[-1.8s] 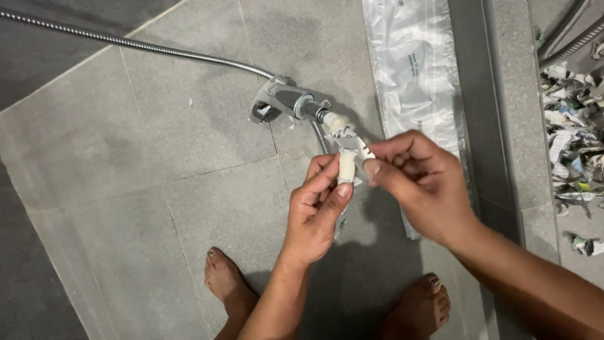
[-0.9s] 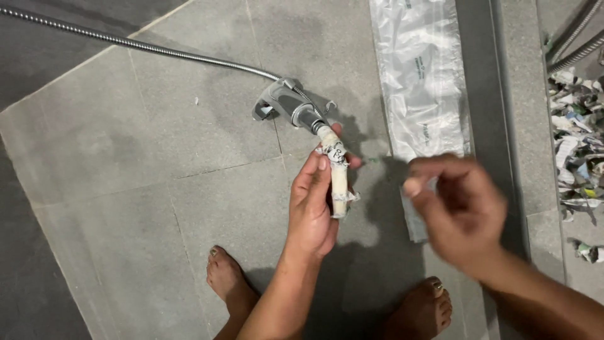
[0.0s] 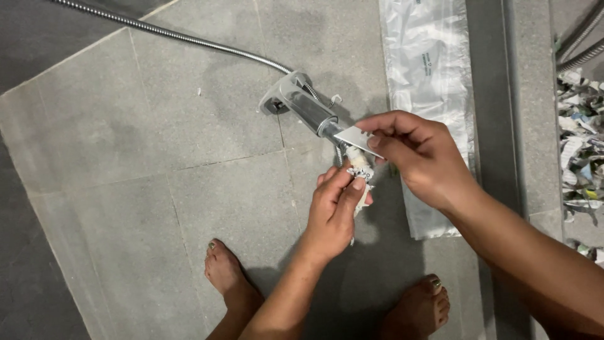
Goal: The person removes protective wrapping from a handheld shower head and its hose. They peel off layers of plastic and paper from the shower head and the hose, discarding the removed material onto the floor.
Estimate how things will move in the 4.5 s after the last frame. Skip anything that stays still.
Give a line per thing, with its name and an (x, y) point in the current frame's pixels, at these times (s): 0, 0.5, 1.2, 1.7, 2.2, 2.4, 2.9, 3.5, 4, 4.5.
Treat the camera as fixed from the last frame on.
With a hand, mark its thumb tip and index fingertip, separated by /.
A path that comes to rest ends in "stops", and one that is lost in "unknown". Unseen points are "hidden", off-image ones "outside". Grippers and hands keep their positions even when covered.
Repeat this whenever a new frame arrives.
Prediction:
chrome shower head with hose: (308, 109) (312, 108) (313, 108) (312, 109) (314, 111) (306, 113) (309, 106) (314, 114) (313, 114) (305, 129)
utility knife blade: (357, 140) (351, 141) (365, 151) (376, 161) (383, 175) (415, 158) (416, 156) (417, 154) hidden hidden
taped newspaper wrapping piece: (360, 164) (362, 168) (364, 170) (366, 171) (365, 172) (346, 177) (340, 173) (357, 194) (375, 183) (370, 186)
cream masking tape wrapping piece: (361, 200) (365, 199) (365, 199) (367, 201) (368, 204) (366, 206) (362, 211) (359, 215) (385, 193) (391, 193)
left hand: (360, 179)/(370, 168) (361, 184)/(368, 197) (363, 182)/(373, 177) (364, 181)/(376, 164) (360, 182)/(373, 162) (369, 173)/(361, 175) (346, 170)/(342, 185) (355, 182)/(349, 201) (339, 162)/(355, 170) (354, 165)/(379, 155)
right hand: (374, 140)/(360, 130) (368, 140)/(353, 133) (382, 155)/(370, 143) (390, 171)/(383, 154) (395, 188)/(392, 169) (414, 170)/(412, 153) (376, 164)/(371, 161) (336, 149)/(333, 168) (349, 143)/(333, 157) (519, 132)/(520, 124)

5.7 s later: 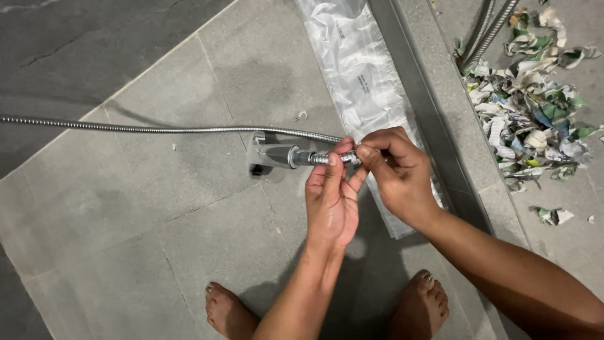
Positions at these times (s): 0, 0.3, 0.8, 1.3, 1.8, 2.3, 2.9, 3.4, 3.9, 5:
chrome shower head with hose: (283, 156) (280, 160) (276, 156) (268, 157) (268, 177) (247, 162) (251, 153) (286, 140) (288, 127) (291, 137)
taped newspaper wrapping piece: (351, 157) (353, 156) (355, 158) (347, 180) (349, 181) hidden hidden hidden hidden hidden
cream masking tape wrapping piece: hidden hidden hidden (346, 190) (358, 204) (332, 180) (307, 169) (319, 152) (329, 151) (341, 148)
left hand: (332, 158)/(345, 150) (337, 162)/(349, 152) (333, 162)/(330, 145) (327, 177)/(325, 164) (335, 202)/(337, 190) (320, 180)/(288, 135) (291, 158)/(300, 147) (310, 168)/(313, 144) (326, 171)/(327, 143) (334, 163)/(340, 142)
right hand: (363, 151)/(362, 150) (365, 139)/(362, 142) (357, 145)/(347, 139) (341, 161)/(342, 171) (338, 159)/(334, 165) (550, 136)/(549, 137) (326, 184)/(327, 167) (379, 163)/(391, 148) (387, 166)/(389, 154) (409, 167)/(400, 145)

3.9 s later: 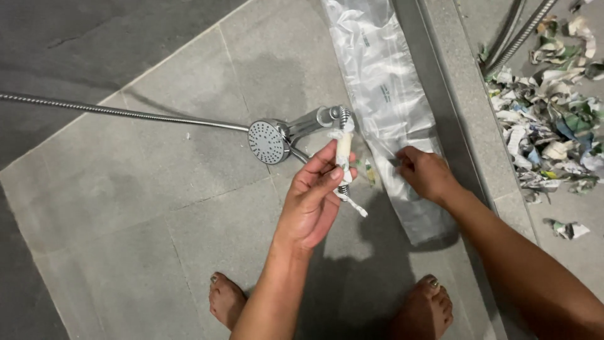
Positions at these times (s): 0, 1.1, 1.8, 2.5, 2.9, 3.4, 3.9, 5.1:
chrome shower head with hose: (304, 125) (306, 135) (310, 138) (313, 137) (314, 139) (317, 144) (304, 139) (298, 161)
utility knife blade: hidden (405, 167) (360, 128) (372, 156) (374, 179) (408, 165) hidden hidden
cream masking tape wrapping piece: (343, 151) (354, 149) (356, 157) (358, 160) (361, 164) (345, 171) (370, 195) (384, 195)
left hand: (339, 171)/(341, 142) (347, 163)/(354, 142) (346, 172)/(355, 151) (350, 170)/(360, 149) (351, 171)/(361, 152) (357, 161)/(354, 166) (363, 178)/(374, 185) (370, 191)/(379, 198)
right hand: (398, 169)/(401, 158) (421, 173)/(413, 149) (370, 130)/(359, 118) (379, 160)/(372, 147) (381, 183)/(377, 171) (400, 163)/(401, 157) (360, 140)/(353, 165) (379, 203)/(373, 181)

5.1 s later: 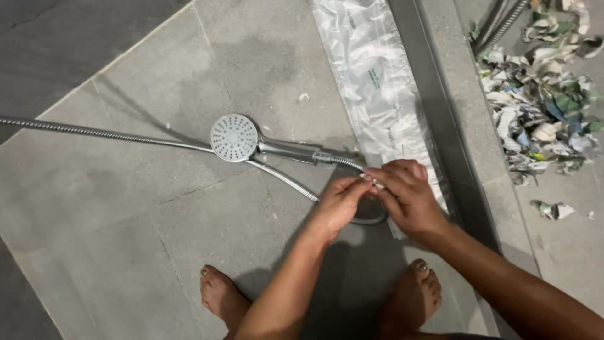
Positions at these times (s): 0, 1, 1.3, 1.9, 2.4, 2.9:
chrome shower head with hose: (288, 150) (294, 146) (293, 148) (296, 140) (293, 143) (302, 143)
cream masking tape wrapping piece: (377, 183) (379, 176) (378, 181) (381, 171) (398, 173) (418, 176)
left hand: (363, 179)/(372, 186) (371, 174)/(376, 164) (368, 174)/(372, 166) (364, 171)/(371, 155) (364, 159)/(363, 167) (401, 188)/(409, 170)
right hand: (372, 191)/(366, 169) (382, 181)/(380, 174) (381, 183)/(381, 174) (382, 170)/(383, 174) (372, 248)/(368, 240) (430, 179)/(429, 172)

